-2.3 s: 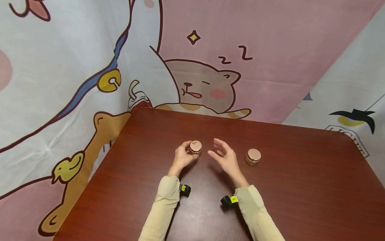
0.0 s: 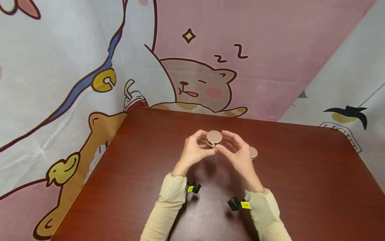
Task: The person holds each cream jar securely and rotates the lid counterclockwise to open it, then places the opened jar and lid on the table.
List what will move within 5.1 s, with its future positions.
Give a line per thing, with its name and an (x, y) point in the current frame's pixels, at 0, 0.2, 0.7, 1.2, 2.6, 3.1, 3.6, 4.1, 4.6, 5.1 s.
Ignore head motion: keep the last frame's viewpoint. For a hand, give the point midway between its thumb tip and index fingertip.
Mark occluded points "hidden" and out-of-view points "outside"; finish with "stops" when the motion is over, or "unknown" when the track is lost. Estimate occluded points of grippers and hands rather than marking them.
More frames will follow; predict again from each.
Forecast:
rose-gold lid with white lining: (214, 137) (217, 138) (222, 141) (220, 142) (218, 142) stops

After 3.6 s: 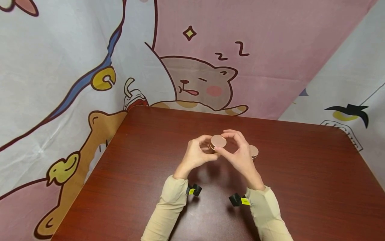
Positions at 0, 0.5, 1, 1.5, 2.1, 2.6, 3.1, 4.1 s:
small gold cream jar: (215, 146) (215, 146) (215, 145) (214, 145) (214, 146) (214, 147) (211, 145) (191, 143)
rose-gold lid with white lining: (218, 141) (218, 141) (218, 141) (217, 140) (217, 141) (218, 141) (223, 139) (243, 145)
left hand: (221, 149) (221, 148) (220, 148) (220, 148) (220, 149) (221, 150) (216, 149) (195, 147)
right hand: (223, 143) (223, 142) (223, 139) (223, 140) (221, 143) (220, 142) (227, 140) (246, 148)

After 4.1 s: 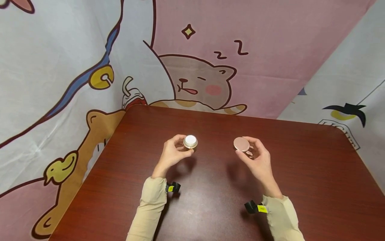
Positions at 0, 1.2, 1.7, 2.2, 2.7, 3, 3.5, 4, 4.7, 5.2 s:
small gold cream jar: (190, 143) (181, 144) (181, 144) (181, 144) (181, 144) (181, 144) (180, 144) (181, 144) (177, 146) (176, 150)
rose-gold lid with white lining: (241, 144) (272, 160) (278, 164) (281, 166) (280, 173) (279, 176) (277, 179) stops
left hand: (194, 146) (185, 148) (185, 147) (186, 148) (185, 147) (185, 147) (184, 147) (184, 148) (181, 150) (180, 153)
right hand: (245, 147) (276, 163) (280, 163) (287, 168) (282, 173) (280, 177) (278, 179) stops

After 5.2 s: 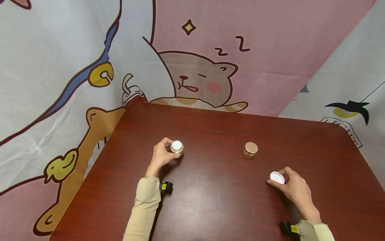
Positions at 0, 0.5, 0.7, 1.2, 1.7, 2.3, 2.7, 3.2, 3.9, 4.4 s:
left hand: (181, 151) (180, 153) (180, 153) (179, 154) (180, 152) (197, 140) (220, 141) (240, 149) (252, 151) (254, 151)

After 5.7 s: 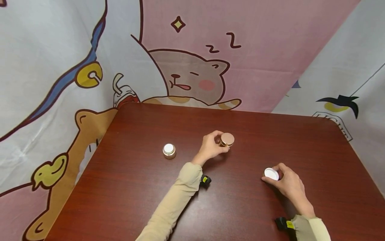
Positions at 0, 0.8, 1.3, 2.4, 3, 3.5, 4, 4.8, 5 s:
wider gold cream jar: (225, 143) (214, 137) (212, 134) (212, 134) (214, 137) stops
wider rose-gold lid: (227, 139) (216, 132) (214, 129) (214, 129) (216, 131) (218, 132) stops
left hand: (231, 143) (219, 137) (218, 135) (217, 135) (219, 137) (221, 138) stops
right hand: (272, 176) (272, 177) (273, 176) (254, 153) (231, 136) (224, 133) stops

